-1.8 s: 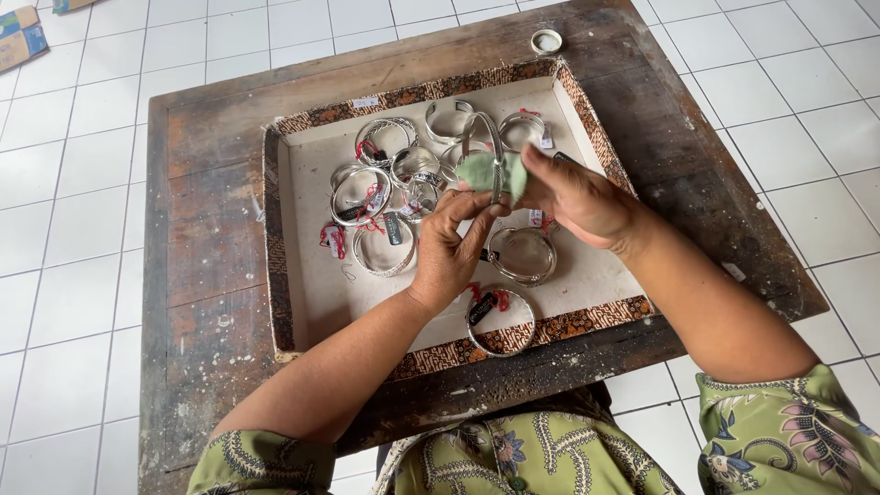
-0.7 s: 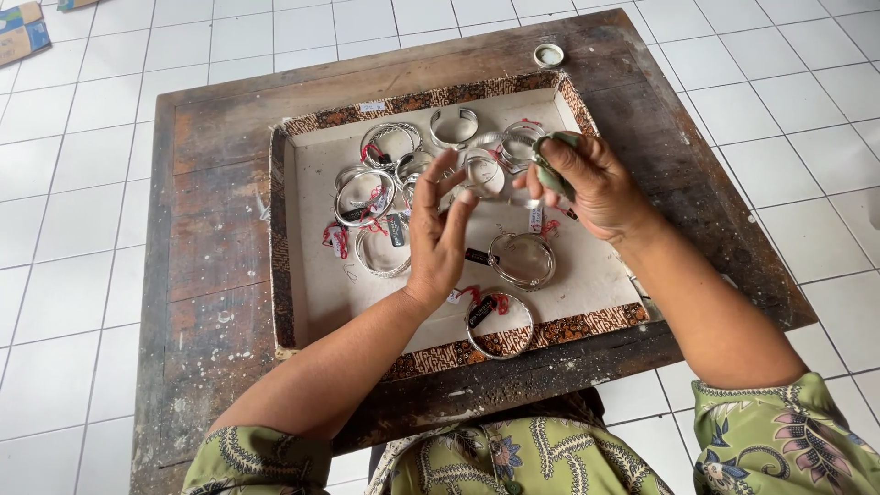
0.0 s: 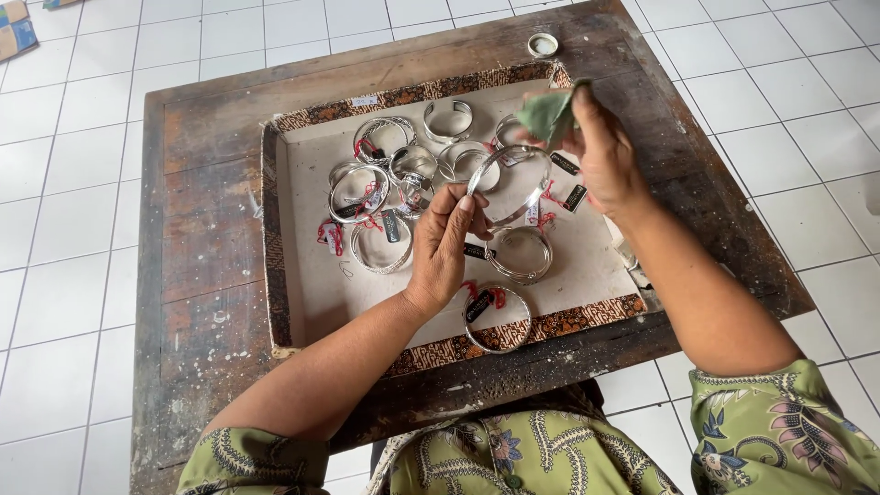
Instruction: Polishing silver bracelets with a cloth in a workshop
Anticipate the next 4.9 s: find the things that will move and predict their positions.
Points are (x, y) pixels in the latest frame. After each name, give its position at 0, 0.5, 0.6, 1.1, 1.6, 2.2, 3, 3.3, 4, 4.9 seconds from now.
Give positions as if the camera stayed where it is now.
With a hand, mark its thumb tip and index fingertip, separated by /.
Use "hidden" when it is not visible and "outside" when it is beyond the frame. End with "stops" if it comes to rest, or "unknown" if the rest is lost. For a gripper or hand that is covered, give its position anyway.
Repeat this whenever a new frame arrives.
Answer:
green polishing cloth: (549, 115) (515, 155) (518, 149) (510, 159) (502, 169) (535, 136) (512, 150) (529, 170) (526, 148) (508, 164)
large tagged silver bangle: (509, 187) (500, 187) (500, 185) (504, 195) (512, 200) (522, 173) (511, 187) (511, 174) (500, 174) (515, 191)
left hand: (467, 199)/(484, 206) (477, 207)/(500, 210) (482, 212)/(507, 216) (499, 227)/(513, 248) (517, 242)/(525, 255) (503, 224)/(520, 243) (507, 227)/(520, 242) (493, 219)/(515, 216) (478, 204)/(482, 239) (510, 243)/(500, 264)
right hand: (583, 96)/(532, 111) (514, 154)/(517, 152) (518, 150)/(532, 155) (512, 165)/(490, 150) (491, 171)/(482, 161) (527, 139)/(519, 131) (506, 149)/(491, 152) (504, 147)/(510, 168) (516, 146)/(506, 145) (489, 153)/(475, 145)

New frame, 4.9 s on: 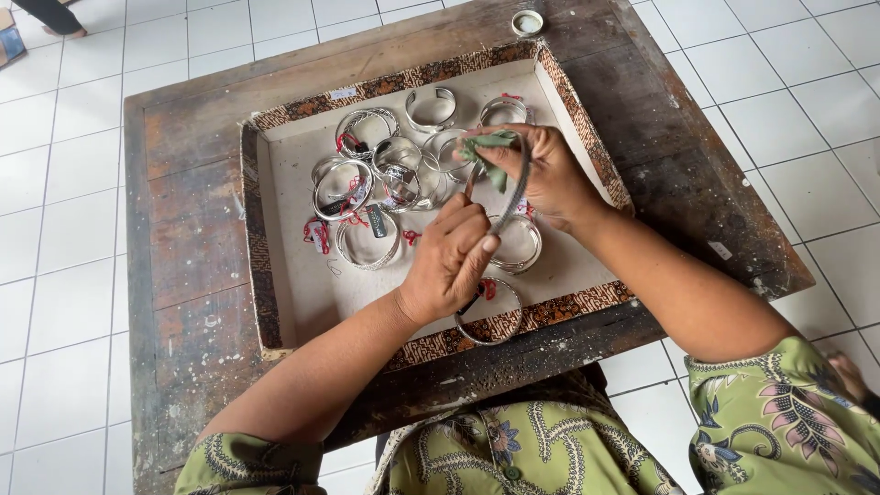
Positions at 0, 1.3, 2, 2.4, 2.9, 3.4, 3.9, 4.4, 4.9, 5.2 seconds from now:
green polishing cloth: (490, 154) (500, 154) (545, 151) (541, 153) (535, 155) (520, 169) (505, 183) (490, 196) (498, 166) (480, 194)
large tagged silver bangle: (498, 182) (479, 158) (505, 175) (487, 198) (505, 167) (492, 194) (490, 193) (488, 192) (492, 185) (475, 192)
left hand: (493, 237)/(486, 258) (458, 187)/(481, 196) (473, 199)/(475, 224) (492, 202)/(494, 220) (483, 204)/(495, 222) (489, 208)/(497, 216) (489, 206)/(498, 217) (490, 212)/(499, 221) (488, 211)/(500, 217) (479, 209)/(487, 216)
right hand: (469, 144)/(456, 135) (485, 135)/(475, 160) (528, 106)/(534, 176) (461, 187)/(505, 201) (520, 98)/(533, 148) (459, 188)/(498, 197) (459, 185)/(468, 188) (481, 171)/(453, 160) (490, 131)/(458, 134) (476, 153)/(448, 152)

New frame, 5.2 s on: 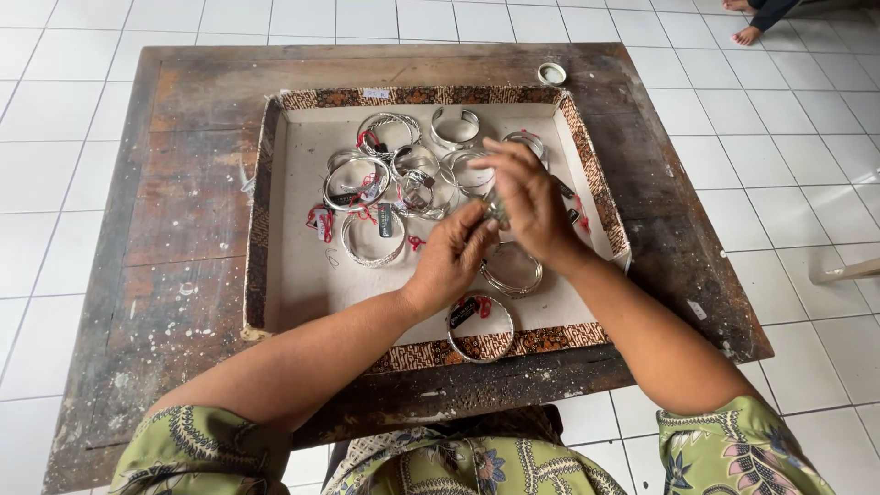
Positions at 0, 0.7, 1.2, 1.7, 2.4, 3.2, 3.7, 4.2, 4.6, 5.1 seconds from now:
green polishing cloth: (496, 209) (507, 190) (515, 175) (547, 156) (510, 187) (509, 178) (529, 175) (511, 183) (532, 179) (504, 181)
large tagged silver bangle: (492, 206) (505, 204) (505, 201) (518, 202) (504, 213) (509, 213) (525, 202) (509, 218) (523, 200) (512, 217)
left hand: (494, 222)/(499, 231) (505, 234)/(509, 242) (505, 228)/(509, 241) (506, 229)/(511, 240) (503, 226)/(504, 241) (498, 222)/(500, 237) (512, 235)/(514, 243) (506, 222)/(511, 231) (518, 229)/(523, 235) (503, 226)/(514, 227)
right hand: (502, 169)/(472, 164) (515, 159)/(478, 152) (513, 154)/(498, 129) (545, 139)/(509, 128) (506, 170)/(497, 156) (481, 195)/(504, 138) (543, 141)/(508, 156) (499, 178)/(507, 145) (538, 142)/(517, 157) (503, 173)/(490, 159)

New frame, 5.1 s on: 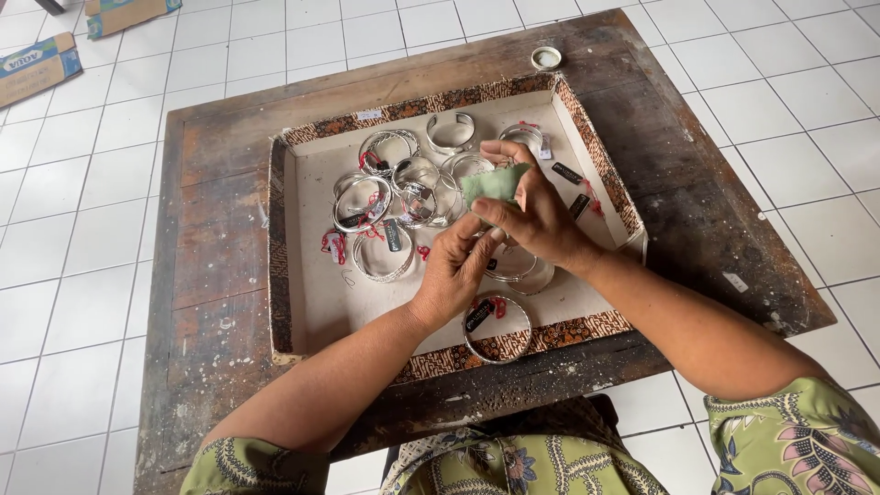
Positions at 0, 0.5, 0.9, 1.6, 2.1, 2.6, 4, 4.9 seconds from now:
green polishing cloth: (492, 186) (514, 165) (522, 163) (501, 187) (519, 160) (526, 162) (520, 160) (494, 194)
large tagged silver bangle: (506, 220) (508, 207) (511, 202) (504, 222) (503, 203) (508, 208) (504, 203) (501, 224)
left hand: (499, 229)/(511, 228) (510, 235)/(521, 238) (509, 232)/(518, 236) (502, 232)/(512, 242) stops
right hand: (486, 179)/(478, 165) (504, 155)/(487, 162) (522, 140)/(496, 156) (491, 188)/(485, 151) (523, 150)/(493, 149) (526, 150)/(497, 156) (513, 161)/(489, 157) (464, 228)/(480, 152)

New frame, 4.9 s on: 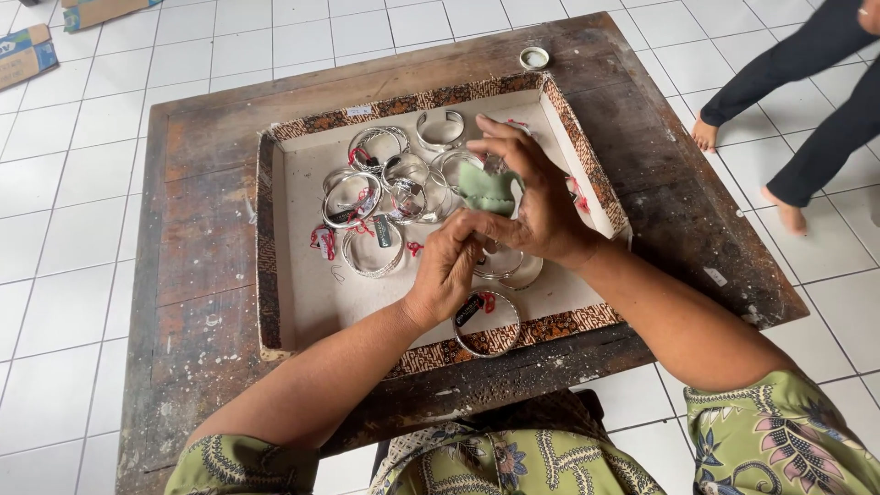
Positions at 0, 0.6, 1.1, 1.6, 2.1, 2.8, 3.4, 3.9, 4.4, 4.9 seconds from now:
green polishing cloth: (485, 187) (508, 144) (479, 178) (505, 154) (505, 151) (515, 150) (498, 151) (510, 148) hidden hidden
large tagged silver bangle: (492, 217) (489, 191) (481, 212) (497, 199) (502, 201) (502, 194) (495, 199) (502, 193) hidden hidden
left hand: (479, 229)/(497, 236) (474, 218)/(493, 230) (473, 221)/(488, 240) (480, 223)/(496, 243) (487, 230)/(501, 246) (478, 223)/(499, 223) (484, 223)/(498, 227) (476, 216)/(492, 224) (475, 220)/(490, 228) (468, 215)/(480, 226)
right hand: (456, 220)/(472, 145) (495, 150)/(494, 183) (491, 173)/(458, 134) (518, 141)/(482, 115) (514, 148)/(488, 109) (509, 139)/(493, 171) (507, 142)/(480, 140) (511, 128)/(491, 158) (458, 207)/(458, 195) (460, 203)/(451, 183)

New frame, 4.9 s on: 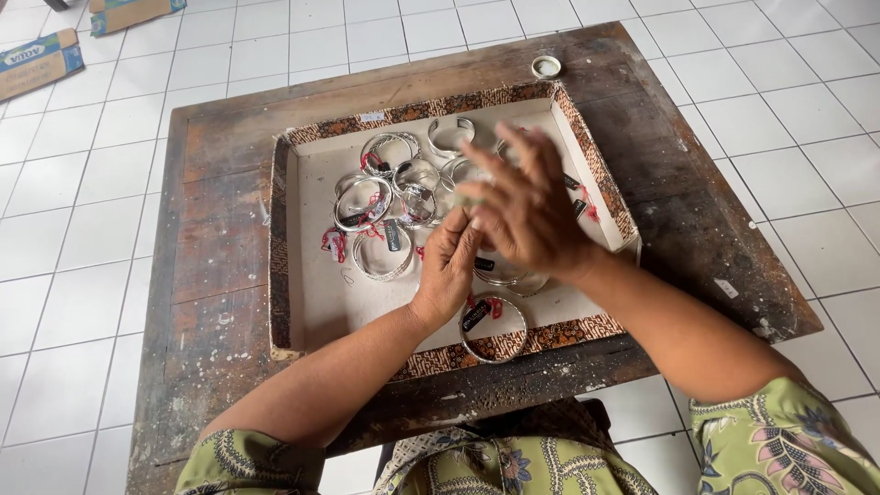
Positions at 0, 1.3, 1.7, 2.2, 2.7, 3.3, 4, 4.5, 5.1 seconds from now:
green polishing cloth: hidden (523, 167) (516, 175) (507, 185) (538, 185) (537, 159) (473, 171) (512, 150) (514, 159)
large tagged silver bangle: hidden (507, 184) (498, 188) (513, 205) (516, 197) (515, 206) stops
wide open silver cuff: (451, 135) (451, 135) (451, 135) (451, 135) (458, 132) (452, 86) (474, 148) (501, 161) (504, 153)
left hand: (479, 223)/(491, 233) (493, 231)/(514, 243) (484, 227)/(497, 257) (515, 241)/(507, 255) (455, 146)/(469, 127) (435, 101)/(427, 111) (483, 183)/(471, 157) (500, 193)/(501, 181) (483, 181)/(456, 130)
right hand: (471, 210)/(463, 190) (515, 150)/(524, 158) (480, 222)/(470, 206) (519, 167)/(497, 161) (550, 168)/(539, 161) (538, 149)/(534, 141) (489, 179)/(477, 168) (513, 155)/(503, 120) (520, 162)/(508, 152)

